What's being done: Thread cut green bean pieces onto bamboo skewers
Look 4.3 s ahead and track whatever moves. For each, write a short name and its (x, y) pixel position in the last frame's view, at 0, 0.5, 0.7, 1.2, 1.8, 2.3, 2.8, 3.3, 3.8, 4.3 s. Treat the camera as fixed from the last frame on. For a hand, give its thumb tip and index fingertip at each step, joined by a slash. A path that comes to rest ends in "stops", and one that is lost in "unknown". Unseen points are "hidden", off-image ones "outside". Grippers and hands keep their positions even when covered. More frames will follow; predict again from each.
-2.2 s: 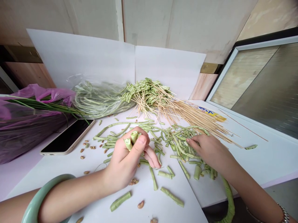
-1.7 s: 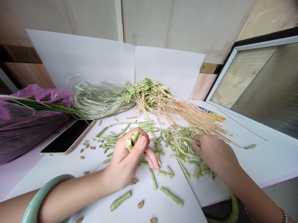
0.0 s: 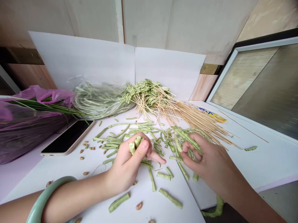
bunch of cut green bean pieces: (136, 145) (149, 174) (154, 184) (153, 178) (151, 178) (141, 160) (135, 167) (137, 180) (141, 159) (135, 139)
long green bean: (198, 149) (208, 155) (205, 158) (194, 158) (181, 167) (185, 164) (200, 149) (201, 148) (200, 152) (177, 156)
left hand: (148, 139)/(148, 154) (163, 175)/(164, 177) (168, 186)/(168, 187) (168, 181)/(165, 184) (166, 181)/(170, 179) (153, 160)/(156, 171) (150, 163)/(154, 172) (157, 183)/(157, 184) (153, 157)/(159, 162) (149, 134)/(146, 151)
right hand: (187, 152)/(193, 154) (183, 158)/(188, 163) (179, 158)/(185, 167) (175, 160)/(181, 166) (172, 164)/(161, 165) (171, 158)/(162, 161) (180, 152)/(182, 154) (186, 155)/(190, 157) (179, 157)/(191, 166) (178, 156)/(182, 171)

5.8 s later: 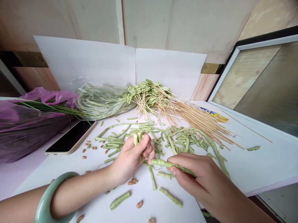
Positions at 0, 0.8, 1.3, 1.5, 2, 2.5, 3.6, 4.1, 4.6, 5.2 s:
bunch of cut green bean pieces: (139, 139) (159, 174) (156, 200) (149, 158) (147, 154) (151, 167) (158, 177) (155, 212) (150, 182) (146, 157)
long green bean: (171, 165) (169, 182) (171, 204) (169, 177) (172, 173) (166, 173) (176, 187) hidden hidden (173, 159)
left hand: (151, 134)/(147, 151) (178, 196)/(157, 193) outside/(143, 212) (167, 166)/(154, 179) (160, 142)/(155, 157) (169, 152)/(161, 186) (180, 206)/(159, 201) outside unknown
right hand: (174, 166)/(185, 181) (168, 183)/(172, 195) unknown

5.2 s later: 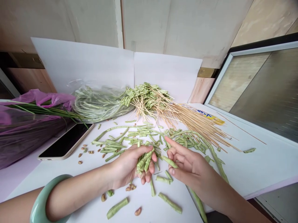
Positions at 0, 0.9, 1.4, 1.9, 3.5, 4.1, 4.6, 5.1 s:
bunch of cut green bean pieces: (145, 161) (153, 166) (153, 198) hidden (155, 212) (146, 164) (151, 169) outside
long green bean: (171, 163) (173, 181) (179, 212) hidden (183, 185) (165, 176) (171, 176) (191, 191)
left hand: (152, 147)/(157, 160) (173, 176)/(158, 182) outside unknown
right hand: (170, 167)/(163, 139) (156, 181)/(168, 172) (165, 214)/outside unknown

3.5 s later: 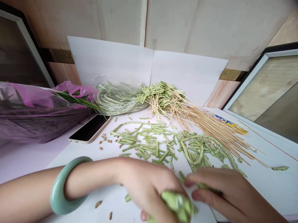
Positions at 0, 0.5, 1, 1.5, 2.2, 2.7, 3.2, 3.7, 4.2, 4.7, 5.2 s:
bunch of cut green bean pieces: (177, 204) (164, 160) (169, 166) (166, 220) (165, 162) (174, 172) (172, 199) (164, 156) (174, 173) (173, 211) (165, 155)
long green bean: (205, 187) (183, 175) (189, 176) (214, 195) (184, 172) (194, 183) (220, 192) (193, 173) (196, 182) (216, 206) (184, 164)
left hand: outside/(177, 220) (178, 155)/(174, 163) (182, 187)/(175, 186) outside (184, 161)/(177, 175) (195, 202)/(180, 192) outside (180, 151)/(176, 159) (196, 202)/(178, 194) outside (181, 153)/(174, 162)
right hand: (192, 180)/(183, 183) (184, 173)/(173, 148) (184, 176)/(186, 173) (185, 192)/(211, 214) (184, 169)/(190, 167) (184, 183)/(194, 183) (224, 206)/outside (193, 174)/(175, 150) (186, 179)/(190, 178) (211, 218)/outside (192, 169)/(174, 158)

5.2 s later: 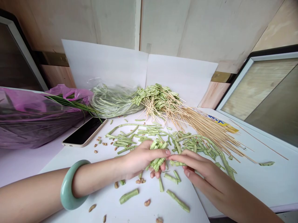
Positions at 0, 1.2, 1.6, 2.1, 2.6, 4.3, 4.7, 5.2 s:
bunch of cut green bean pieces: (158, 155) (168, 185) (160, 170) (147, 148) hidden hidden hidden hidden
long green bean: (177, 163) (177, 194) hidden hidden hidden hidden hidden hidden
bamboo skewer: hidden hidden hidden hidden hidden hidden (257, 130) outside
left hand: (173, 153)/(166, 162) outside/(169, 203) (166, 191)/(161, 182) (155, 154)/(157, 130) (158, 157)/(158, 129) unknown
right hand: (184, 168)/(167, 158) (177, 201)/(198, 222) (181, 170)/(188, 184) (193, 155)/(185, 155) (255, 140)/(246, 141) (234, 137)/(235, 136) (268, 128)/(269, 130) outside

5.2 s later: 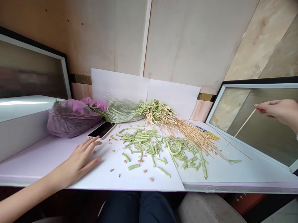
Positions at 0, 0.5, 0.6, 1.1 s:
bamboo skewer: (245, 123) (205, 94) (187, 106) (168, 116)
left hand: (99, 158)/(102, 145) (101, 159)/(104, 146) (104, 164)/(113, 150) (129, 141)/(135, 132)
right hand: (253, 106)/(257, 109) (216, 81)/(214, 81) (203, 81)/(200, 82) (167, 108)/(166, 109)

